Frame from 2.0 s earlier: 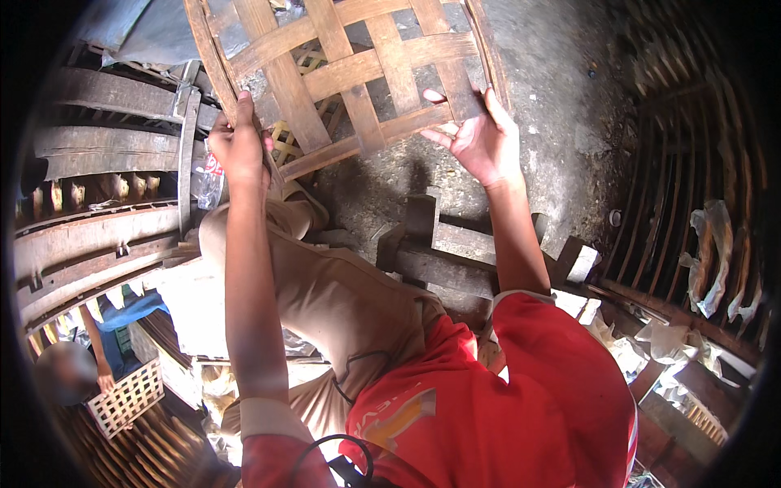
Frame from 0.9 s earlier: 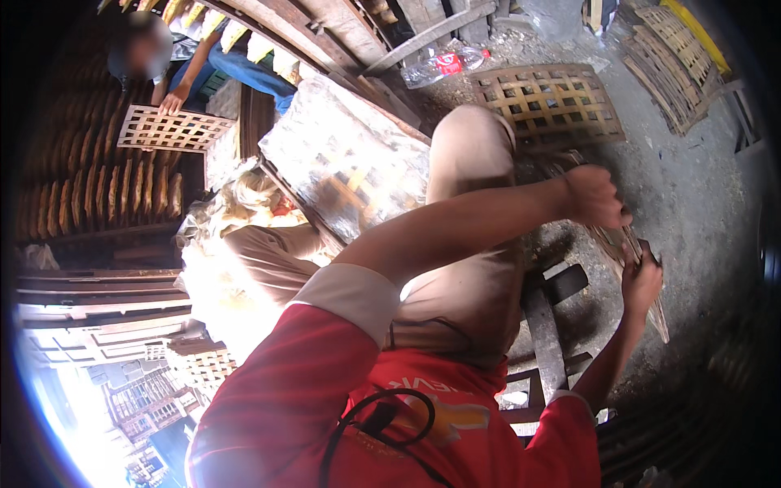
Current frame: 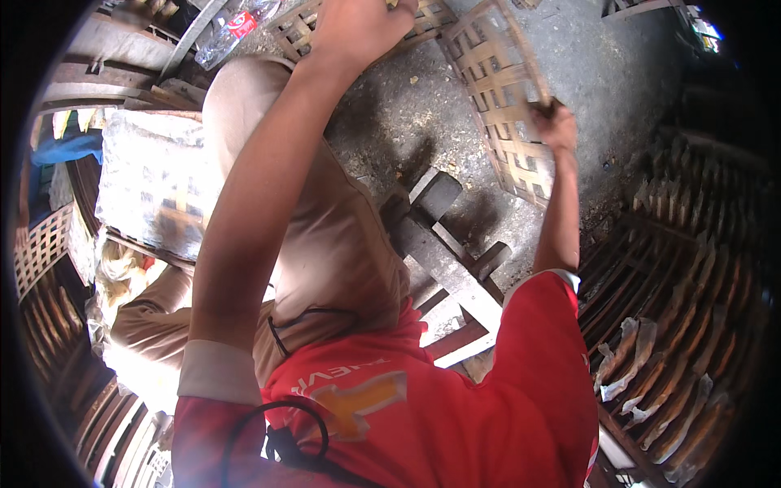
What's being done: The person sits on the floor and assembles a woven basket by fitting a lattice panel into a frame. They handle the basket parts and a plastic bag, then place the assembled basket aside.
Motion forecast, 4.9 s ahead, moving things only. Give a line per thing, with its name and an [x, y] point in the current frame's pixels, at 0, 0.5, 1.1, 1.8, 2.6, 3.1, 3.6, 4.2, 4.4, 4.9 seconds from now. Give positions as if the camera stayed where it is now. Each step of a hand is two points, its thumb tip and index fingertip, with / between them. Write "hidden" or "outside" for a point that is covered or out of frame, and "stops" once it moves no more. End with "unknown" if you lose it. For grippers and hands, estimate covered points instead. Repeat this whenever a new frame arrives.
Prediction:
woven bamboo lattice tray: [503, 100] [505, 120] [519, 126] [517, 121] [536, 133] [539, 131] [510, 120] [514, 117] [525, 120] [508, 134]
right hand: [535, 107]/[543, 104] [536, 136]/[549, 138] [544, 143]/[557, 140] [547, 130]/[558, 132] [574, 133]/[590, 132] [576, 132]/[586, 136] [547, 127]/[556, 127] [546, 135]/[557, 132] [565, 135]/[572, 123] [541, 143]/[554, 138]

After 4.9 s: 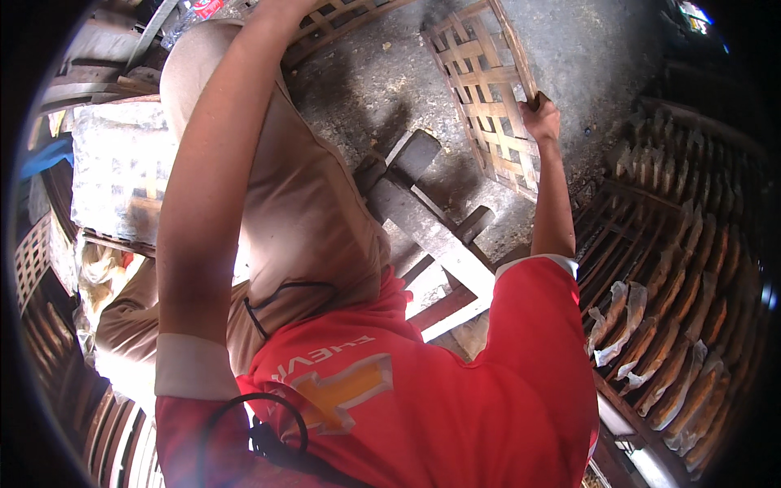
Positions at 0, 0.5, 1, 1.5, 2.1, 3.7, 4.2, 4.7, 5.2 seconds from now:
woven bamboo lattice tray: [486, 95] [484, 84] [504, 94] [528, 92] [522, 78] [594, 70] [585, 59] [544, 25] outside
right hand: [521, 103]/[534, 99] [520, 95]/[533, 90] [542, 96]/[555, 92] [574, 106]/[586, 99] [573, 86]/[587, 77] [632, 142]/[632, 139] [629, 123]/[627, 121] [638, 101]/[623, 78] [579, 122]/[554, 106]

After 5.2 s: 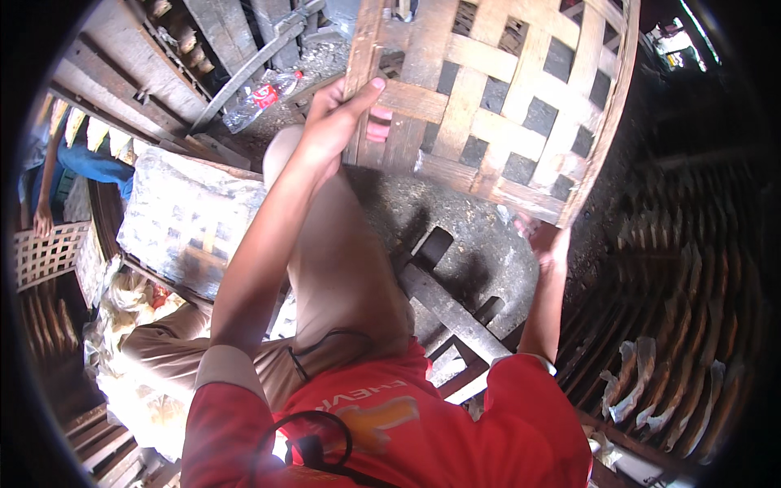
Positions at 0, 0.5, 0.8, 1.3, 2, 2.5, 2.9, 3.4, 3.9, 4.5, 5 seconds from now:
woven bamboo lattice tray: [494, 91] [292, 150] [222, 217] [207, 242] [213, 223] [205, 242] [204, 239] [204, 240] [218, 230] [213, 223] [213, 222]
left hand: [384, 81]/[385, 86] [188, 275]/[195, 271] [202, 330]/[205, 325] [207, 321]/[210, 317] [182, 290]/[181, 286] [206, 294]/[179, 292] [206, 294]/[181, 292] [206, 295]/[174, 293] [220, 284]/[193, 285] [222, 277]/[198, 284] [220, 276]/[207, 283]
right hand: [564, 206]/[545, 197] [478, 190]/[469, 188] [464, 202]/[456, 198] [455, 206]/[448, 204] [390, 156]/[389, 149] [368, 162]/[377, 150] [365, 164]/[374, 151] [365, 167]/[375, 153] [380, 162]/[384, 148] [346, 156]/[349, 143] [345, 157]/[347, 144]

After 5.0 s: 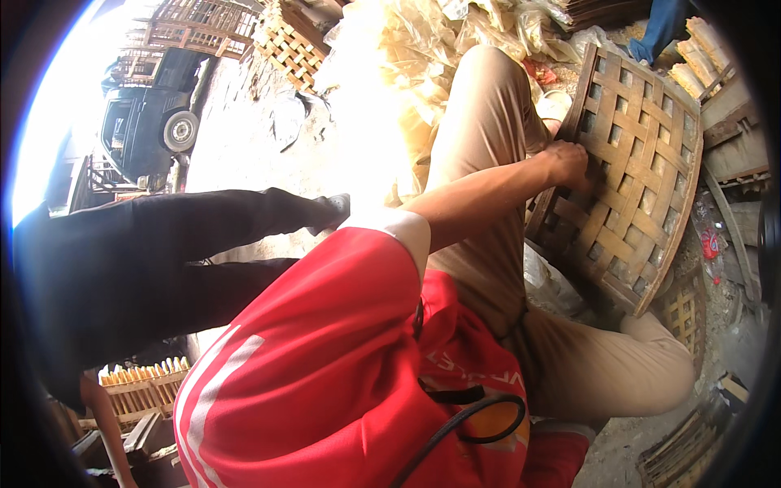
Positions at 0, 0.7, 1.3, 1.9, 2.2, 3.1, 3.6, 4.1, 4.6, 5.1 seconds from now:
translucent plastic bag: hidden hidden hidden hidden hidden [376, 88] [435, 60] hidden hidden outside
left hand: [584, 188]/[572, 161] [591, 178]/[580, 150] [438, 85]/[433, 72] [471, 52]/[471, 39] [449, 42]/[450, 30] [330, 43]/[345, 32] unknown
right hand: [644, 326]/[652, 326] [643, 327]/[652, 327] [638, 331]/[648, 334] [701, 378]/[702, 390] [711, 363]/[721, 378] [703, 334]/[721, 326] [694, 309]/[719, 305] [700, 378]/[726, 391] outside [561, 485]/[569, 459]

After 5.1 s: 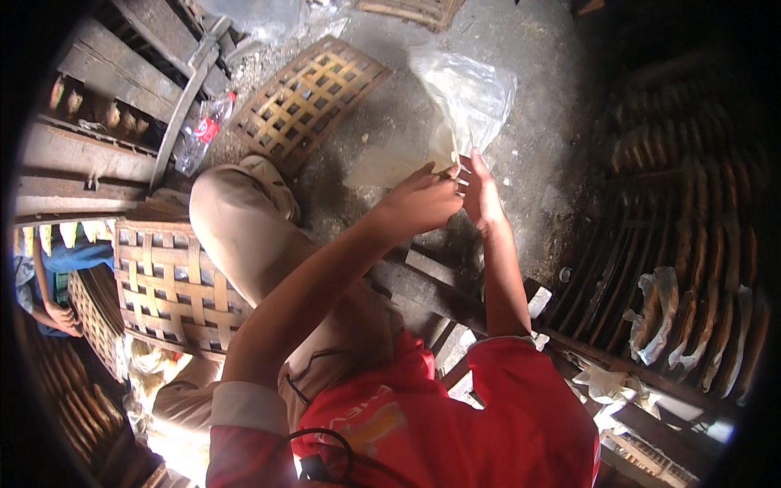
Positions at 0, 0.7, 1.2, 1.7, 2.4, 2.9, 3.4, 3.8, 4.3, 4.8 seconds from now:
translucent plastic bag: [461, 100] [406, 164] [416, 159] [412, 165] [489, 148] [436, 155] [415, 145] [407, 139] [378, 120] [332, 128]
left hand: [442, 204]/[446, 202] [430, 212]/[430, 211] [430, 212]/[431, 208] [433, 208]/[439, 204] [407, 197]/[407, 193] [385, 125]/[375, 122] [362, 106]/[354, 103] [358, 94]/[361, 87] [297, 77]/[306, 73] [236, 82]/[244, 82]
right hand: [477, 149]/[452, 156] [442, 175]/[448, 161] [447, 161]/[447, 160] [450, 163]/[456, 152] [523, 165]/[518, 154] [518, 163]/[509, 161] [508, 163]/[498, 160] [496, 163]/[488, 160] [490, 168]/[483, 167] [467, 163]/[462, 162]

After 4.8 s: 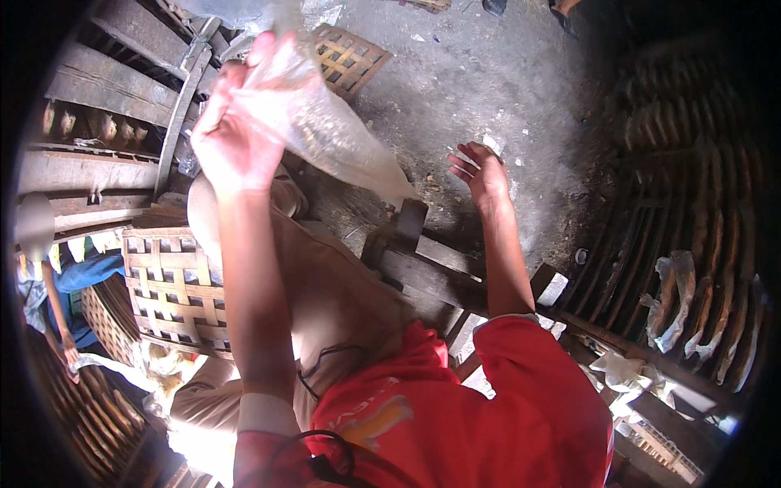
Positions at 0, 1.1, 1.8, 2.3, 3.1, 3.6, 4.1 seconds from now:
translucent plastic bag: [323, 122] [170, 216] [186, 264] [218, 269] [224, 297] [209, 311] [206, 317]
left hand: [215, 86]/[224, 85] [75, 298]/[76, 261] [119, 330]/[117, 325] [146, 324]/[138, 317] [161, 321]/[154, 330] [162, 337]/[160, 344] [165, 353]/[171, 351]
right hand: [476, 146]/[470, 145] [319, 156]/[314, 163] [218, 295]/[224, 271] [256, 305]/[269, 304] [334, 98]/[339, 102] [299, 149]/[311, 148] [301, 149]/[311, 152]

